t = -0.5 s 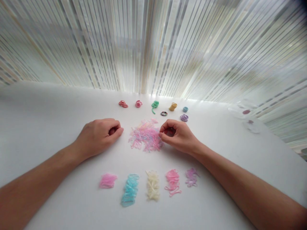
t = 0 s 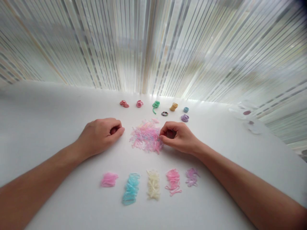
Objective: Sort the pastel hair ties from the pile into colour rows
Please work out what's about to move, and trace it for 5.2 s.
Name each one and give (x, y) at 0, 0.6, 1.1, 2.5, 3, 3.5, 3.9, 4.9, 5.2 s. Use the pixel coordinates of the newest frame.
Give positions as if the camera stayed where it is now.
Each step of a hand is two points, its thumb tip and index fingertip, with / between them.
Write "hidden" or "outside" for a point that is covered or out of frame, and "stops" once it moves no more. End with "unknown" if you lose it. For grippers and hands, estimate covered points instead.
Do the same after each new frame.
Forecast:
translucent pastel hair tie: (160, 137) (162, 133) (169, 130) hidden hidden hidden hidden hidden hidden
right hand: (163, 138)/(161, 139) (163, 129)/(164, 131) (169, 127)/(171, 124) (143, 197)/(130, 201) (176, 120)/(176, 122) (168, 125)/(164, 125) (161, 119)/(155, 116) (159, 119)/(159, 122) (159, 120)/(159, 122)

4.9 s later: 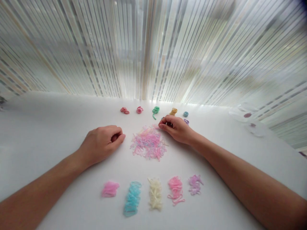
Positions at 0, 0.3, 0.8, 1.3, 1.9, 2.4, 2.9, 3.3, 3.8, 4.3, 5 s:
light blue hair tie: (159, 127) (159, 127) (161, 125) (145, 156) (141, 182) (139, 185) hidden hidden hidden hidden hidden
right hand: (159, 125)/(160, 127) (160, 125)/(160, 127) (160, 123)/(162, 125) (144, 153)/(149, 159) (144, 176)/(144, 184) (144, 182)/(142, 187) (162, 135)/(164, 139) (172, 130)/(174, 133) (171, 146)/(171, 147) (173, 146)/(175, 150) (174, 144)/(175, 147)

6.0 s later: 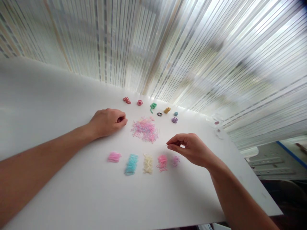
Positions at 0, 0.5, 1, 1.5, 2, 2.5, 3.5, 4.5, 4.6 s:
pale yellow hair tie: (166, 146) (151, 158) (149, 158) hidden hidden hidden hidden hidden hidden
pale yellow hair tie: hidden hidden hidden hidden hidden (159, 130) (162, 129) (159, 136) (157, 140)
right hand: (167, 146)/(166, 148) (154, 159)/(151, 161) (154, 160)/(150, 162) (166, 144)/(164, 147) (165, 122)/(163, 123) (162, 130)/(157, 129) (164, 129)/(164, 131) (161, 135)/(162, 140) (160, 138)/(161, 143)

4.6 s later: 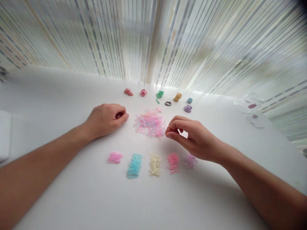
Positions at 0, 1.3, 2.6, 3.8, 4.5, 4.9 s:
pale yellow hair tie: (164, 135) (158, 157) hidden hidden hidden hidden
lilac hair tie: hidden hidden (168, 125) (168, 126) (178, 131) (189, 147)
right hand: (167, 133)/(169, 139) (164, 156)/(164, 161) (171, 124)/(169, 125) (170, 125)/(170, 127) (179, 131)/(182, 131) (193, 147)/(194, 147)

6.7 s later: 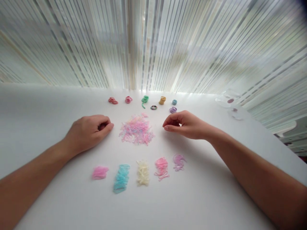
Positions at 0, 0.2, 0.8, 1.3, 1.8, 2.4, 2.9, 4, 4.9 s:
right hand: (165, 130)/(165, 131) (161, 133)/(160, 133) (155, 136)/(153, 137) (154, 137)/(151, 136) (155, 138)/(153, 139) (154, 139)/(151, 138) (153, 139)/(152, 140) (160, 146)/(161, 146) (159, 144)/(160, 145)

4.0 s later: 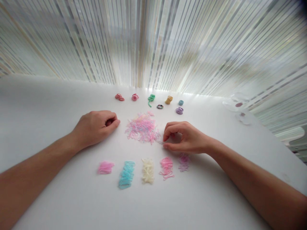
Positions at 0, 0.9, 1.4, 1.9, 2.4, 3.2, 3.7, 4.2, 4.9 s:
lilac hair tie: (160, 143) (161, 143) (176, 124) (177, 137) (175, 142) (177, 143) (179, 144) (187, 153) (187, 159)
right hand: (166, 145)/(166, 145) (164, 143)/(165, 144) (178, 127)/(180, 128) (178, 143)/(182, 143) (178, 144)/(179, 146) (179, 145)/(181, 146) (180, 145)/(182, 147) (190, 153)/(193, 156) (190, 160)/(190, 163)

